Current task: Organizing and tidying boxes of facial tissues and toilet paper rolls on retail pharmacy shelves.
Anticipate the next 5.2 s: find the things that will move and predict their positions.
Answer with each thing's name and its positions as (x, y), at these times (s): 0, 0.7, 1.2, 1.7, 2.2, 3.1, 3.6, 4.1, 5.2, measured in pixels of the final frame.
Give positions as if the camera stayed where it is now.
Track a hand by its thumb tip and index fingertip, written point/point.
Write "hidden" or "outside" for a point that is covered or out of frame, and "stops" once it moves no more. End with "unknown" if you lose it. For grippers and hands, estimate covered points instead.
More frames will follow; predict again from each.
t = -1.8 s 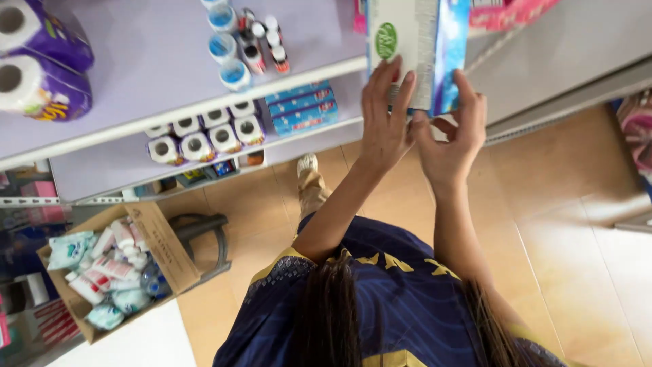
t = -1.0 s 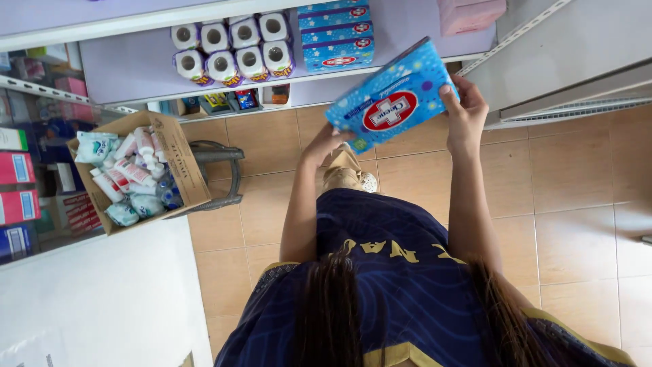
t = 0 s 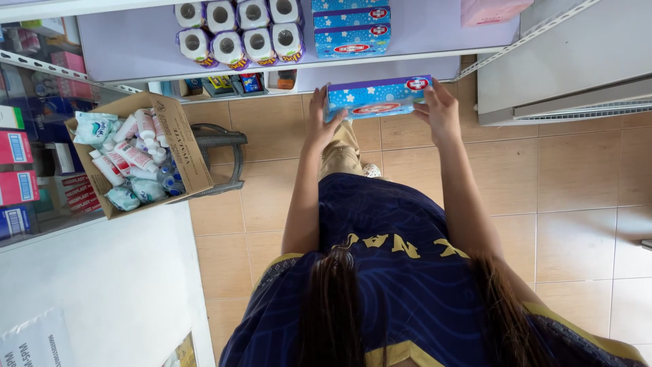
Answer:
blue facial tissue box: (377, 98) (377, 96) (377, 96) (363, 92) stops
left hand: (347, 112)/(325, 86) (341, 97)/(330, 91) (340, 98)/(326, 83) (356, 117)/(343, 115) (488, 35)/(491, 23) outside (499, 102)/(508, 55) (454, 106)/(452, 73) (472, 128)/(475, 88)
right hand: (430, 86)/(429, 78) (410, 104)/(412, 93) (408, 102)/(409, 94) (411, 115)/(415, 104) (544, 61)/(558, 42) (565, 21)/(614, 9) (555, 54)/(608, 46) (557, 56)/(633, 31) (571, 94)/(650, 62)

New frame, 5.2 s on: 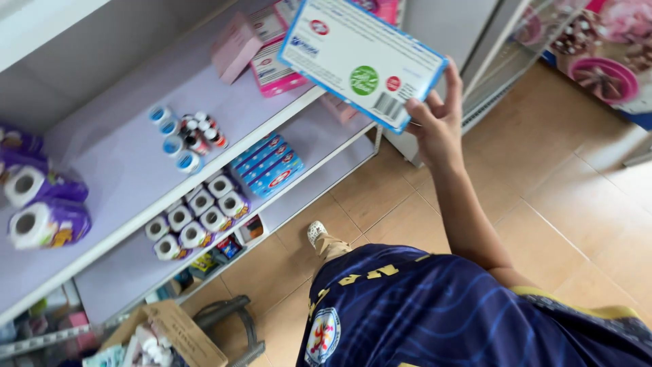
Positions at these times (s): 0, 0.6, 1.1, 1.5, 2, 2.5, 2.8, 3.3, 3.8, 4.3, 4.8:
blue facial tissue box: (362, 61) (372, 140) (344, 183) (332, 199) (324, 223) (329, 202) (328, 195) (322, 189) (305, 198) stops
left hand: (326, 166)/(317, 141) (363, 193)/(340, 156) (334, 229)/(325, 193) (347, 237)/(334, 213) (312, 213)/(307, 221) (306, 199)/(300, 208) (309, 195)/(302, 207) (296, 201)/(299, 202) (358, 199)/(362, 197) (382, 157)/(384, 149) (380, 105)/(372, 83)
right hand: (407, 107)/(443, 63) (398, 187)/(451, 170) (377, 235)/(362, 220) (371, 208)/(364, 177) (360, 209)/(339, 200) (356, 196)/(359, 161) (355, 189)/(355, 181) (354, 179)/(352, 170) (381, 190)/(378, 185) (403, 145)/(397, 136) (419, 82)/(427, 59)

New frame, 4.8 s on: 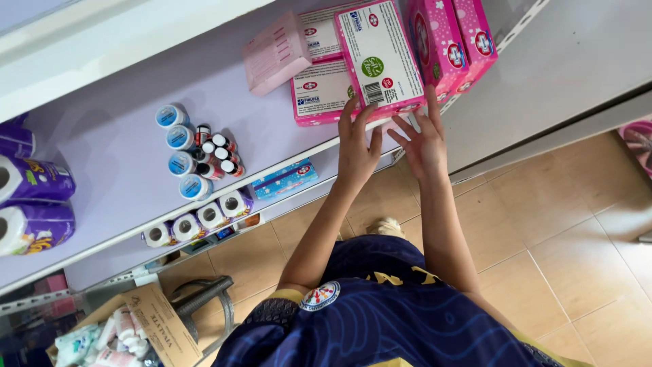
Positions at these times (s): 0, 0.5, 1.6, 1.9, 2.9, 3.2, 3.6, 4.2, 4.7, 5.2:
pink facial tissue box: (380, 58) (404, 61) (377, 273) (384, 259) (374, 212) (371, 208) (360, 220) stops
pink facial tissue box: (324, 92) (324, 92) (324, 92) (324, 92) (324, 92) (324, 92) (324, 92) (324, 92) (358, 144) (376, 149)
left hand: (377, 128)/(373, 106) (379, 122)/(361, 105) (330, 243)/(346, 243) (320, 229)/(334, 217) (339, 194)/(329, 193) (342, 189)/(331, 194) (348, 191)/(350, 189) (319, 184)/(319, 179) (328, 162)/(299, 155) (329, 165)/(317, 162)
right hand: (418, 113)/(430, 89) (408, 147)/(406, 123) (410, 241)/(388, 223) (412, 218)/(404, 195) (401, 174)/(399, 175) (400, 169)/(402, 174) (402, 172)/(401, 173) (422, 141)/(399, 152) (418, 152)/(428, 129) (438, 155)/(443, 129)

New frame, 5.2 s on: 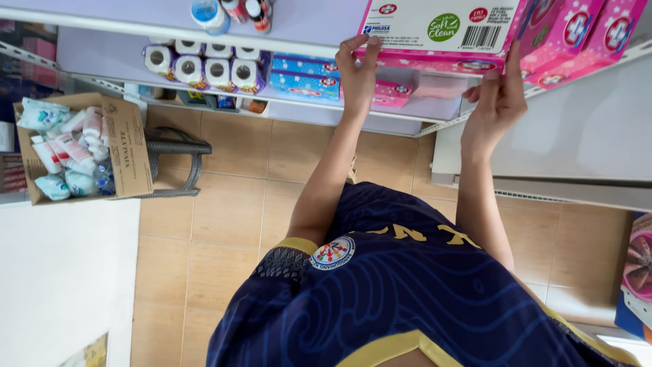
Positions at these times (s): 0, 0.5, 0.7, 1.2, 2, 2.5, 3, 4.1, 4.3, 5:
pink facial tissue box: (389, 94) (389, 94) (389, 94) (389, 94) (389, 94) (365, 105) (387, 135) (376, 139) (376, 137) (371, 128)
pink facial tissue box: (440, 29) (406, 107) (398, 133) (358, 119) (372, 60) stops
left hand: (376, 41)/(366, 33) (354, 110)/(341, 101) (353, 136)/(343, 131) (320, 129)/(305, 119) (357, 126)/(352, 107) (348, 136)/(350, 127) (373, 138)/(358, 128) (355, 133)/(335, 119) stops
right hand: (490, 74)/(516, 45) (461, 144)/(469, 121) (455, 149)/(450, 137) (428, 141)/(419, 131) (395, 128)/(398, 116) (390, 117)/(387, 92) (414, 144)/(404, 138) (403, 148)/(416, 127) (403, 145)/(415, 124) (400, 137)/(412, 116)

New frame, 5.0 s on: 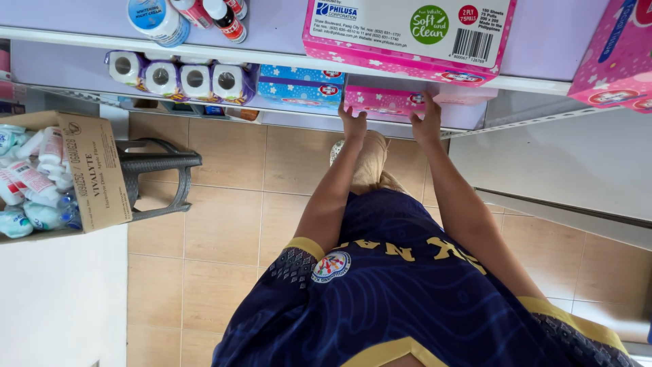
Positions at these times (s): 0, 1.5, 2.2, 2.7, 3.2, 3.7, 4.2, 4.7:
pink facial tissue box: (407, 33) (385, 44) (377, 97) (345, 102) (371, 118) (387, 131) (385, 130) (388, 123)
left hand: (363, 110)/(342, 100) (287, 46)/(301, 38) (311, 84)/(309, 65) (343, 100)/(323, 85) (336, 115)/(343, 98) (346, 109)/(340, 107) (352, 119)/(343, 114) (352, 116)/(343, 106)
right hand: (412, 113)/(426, 88) (458, 87)/(468, 63) (455, 100)/(440, 93) (379, 143)/(395, 113) (403, 141)/(422, 112) (414, 145)/(429, 115) (414, 128)/(420, 117) (419, 127)/(438, 106)

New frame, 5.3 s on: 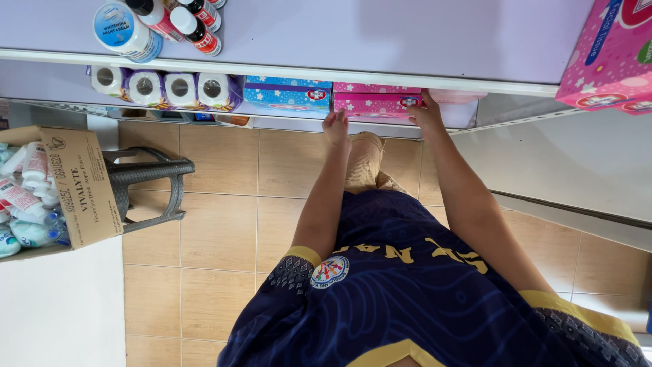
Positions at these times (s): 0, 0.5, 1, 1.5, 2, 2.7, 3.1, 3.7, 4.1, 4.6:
pink facial tissue box: (378, 106) (386, 120) stops
pink facial tissue box: (606, 56) (606, 56) (606, 56) (617, 57) (615, 178) (401, 170) (388, 153) (388, 141) (385, 135) (385, 135)
left hand: (343, 109)/(337, 108) (392, 139)/(393, 145) (493, 94)/(491, 60) (483, 92)/(484, 58) (448, 115)/(441, 78) (355, 142)/(351, 144) (346, 132)/(345, 132) (350, 125)/(344, 121) (352, 129)/(336, 136) (492, 130)/(500, 124)
right hand: (406, 109)/(416, 87) (415, 120)/(425, 104) (520, 128)/(559, 102) (509, 100)/(571, 86) (605, 185)/outside (429, 167)/(440, 136) (418, 137)/(423, 125) (421, 128)/(418, 128) (421, 127)/(431, 125) (518, 131)/(579, 134)

